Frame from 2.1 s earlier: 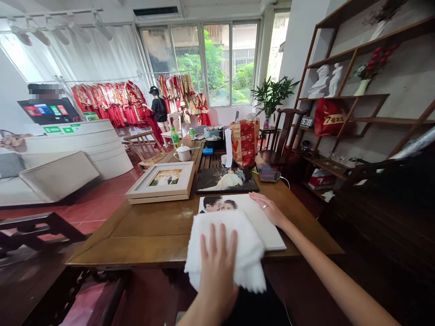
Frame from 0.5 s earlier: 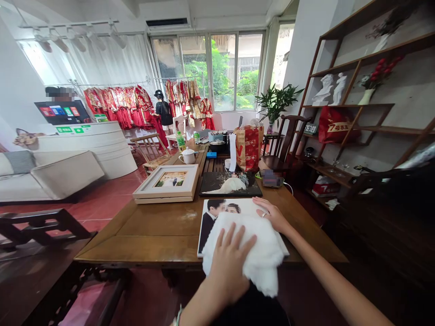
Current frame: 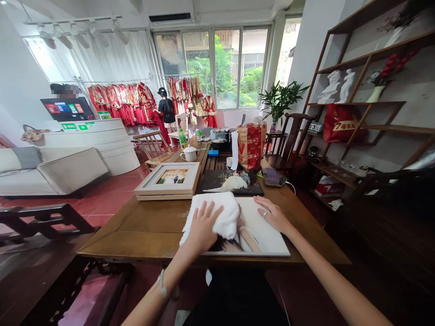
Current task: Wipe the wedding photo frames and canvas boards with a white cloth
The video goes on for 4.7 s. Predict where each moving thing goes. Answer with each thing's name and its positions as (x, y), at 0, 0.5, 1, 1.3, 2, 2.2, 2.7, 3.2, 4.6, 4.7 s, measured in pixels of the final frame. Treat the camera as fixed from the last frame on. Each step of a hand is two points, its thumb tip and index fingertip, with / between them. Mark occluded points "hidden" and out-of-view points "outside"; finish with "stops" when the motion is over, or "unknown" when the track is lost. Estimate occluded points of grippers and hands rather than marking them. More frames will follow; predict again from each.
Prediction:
white cloth: (212, 218) (216, 211) (218, 256) (222, 215) (236, 226) (233, 203) (242, 237) (257, 269) (217, 203) (215, 206)
left hand: (208, 236)/(222, 209) (214, 231)/(226, 206) (210, 284)/(228, 237) (224, 231)/(232, 205) (243, 248)/(246, 215) (242, 219)/(241, 195) (247, 263)/(253, 225) (265, 293)/(267, 244) (216, 218)/(227, 197) (214, 223)/(226, 199)

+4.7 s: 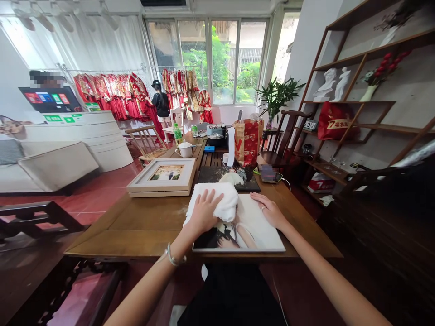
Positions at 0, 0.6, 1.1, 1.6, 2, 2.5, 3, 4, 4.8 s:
white cloth: (212, 203) (215, 202) (209, 255) (212, 205) (217, 233) (209, 208) (225, 245) (212, 215) (215, 216)
left hand: (210, 220)/(222, 196) (215, 218)/(226, 196) (191, 282)/(221, 237) (209, 223)/(222, 198) (210, 261)/(231, 224) (208, 224)/(219, 198) (224, 268)/(236, 228) (210, 235)/(222, 207) (216, 234)/(225, 206)
right hand: (260, 205)/(249, 197) (260, 204)/(249, 197) (257, 204)/(249, 197) (255, 204)/(249, 195) (255, 204)/(248, 196) (253, 202)/(247, 195) stops

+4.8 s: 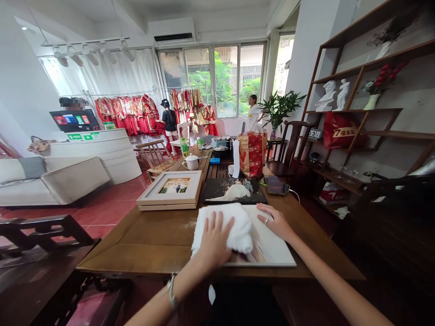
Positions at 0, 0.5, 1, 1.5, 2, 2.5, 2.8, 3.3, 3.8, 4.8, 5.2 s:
white cloth: (222, 230) (216, 253) (225, 214) (241, 267) (238, 216) (253, 236) (240, 234) (237, 227) (230, 260) (221, 250) (223, 209)
left hand: (224, 250)/(232, 219) (215, 283)/(229, 240) (231, 230)/(233, 206) (242, 300)/(252, 250) (247, 234)/(249, 210) (266, 260)/(262, 226) (253, 258)/(249, 223) (248, 246)/(243, 215) (239, 296)/(241, 246) (221, 276)/(234, 237) (227, 223)/(233, 203)
right hand: (259, 215)/(256, 208) (259, 215)/(255, 208) (259, 215)/(256, 208) (259, 216)/(255, 208) (265, 213)/(256, 206) (266, 208)/(258, 204) (261, 216)/(255, 207) stops

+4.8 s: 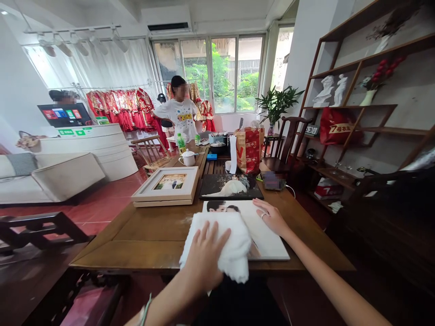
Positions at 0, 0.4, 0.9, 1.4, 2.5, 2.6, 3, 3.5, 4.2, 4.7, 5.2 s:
white cloth: (217, 244) (219, 205) (220, 256) (224, 214) (239, 244) (237, 235) (235, 207) (251, 257) (239, 238) (240, 234) (228, 211)
left hand: (216, 270)/(229, 232) (223, 218)/(229, 199) (214, 290)/(234, 242) (229, 231)/(235, 206) (244, 265)/(252, 230) (244, 256)/(252, 225) (248, 218)/(246, 200) (266, 287)/(265, 239) (253, 262)/(257, 227) (252, 259)/(258, 225) (234, 229)/(242, 205)

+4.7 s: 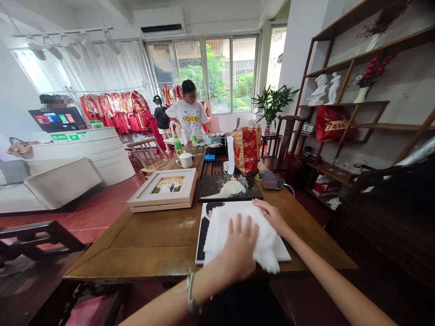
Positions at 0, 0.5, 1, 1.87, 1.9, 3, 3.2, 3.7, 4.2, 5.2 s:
white cloth: (240, 236) (227, 213) (222, 265) (220, 266) (218, 256) (216, 216) (215, 212) (219, 255) (225, 236) (242, 265)
left hand: (253, 261)/(258, 226) (234, 231)/(242, 206) (215, 302)/(243, 251) (211, 302)/(242, 253) (213, 287)/(240, 244) (219, 233)/(232, 210) (218, 227)/(230, 205) (212, 285)/(242, 245) (230, 259)/(244, 224) (251, 299)/(262, 245)

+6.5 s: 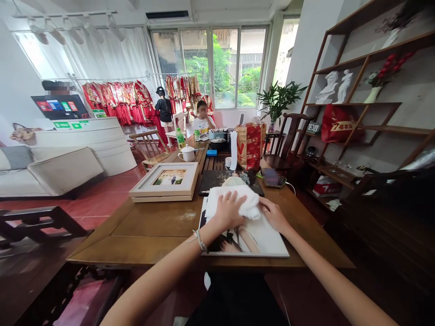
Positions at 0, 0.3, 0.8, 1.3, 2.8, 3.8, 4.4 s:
white cloth: (232, 203) (215, 206) (219, 241) (213, 200) (234, 251) (249, 245) (246, 252)
left hand: (241, 219)/(245, 198) (223, 220)/(228, 199) (221, 269)/(237, 231) (219, 210)/(225, 193) (241, 284)/(253, 237) (266, 276)/(263, 230) (264, 281)/(263, 235)

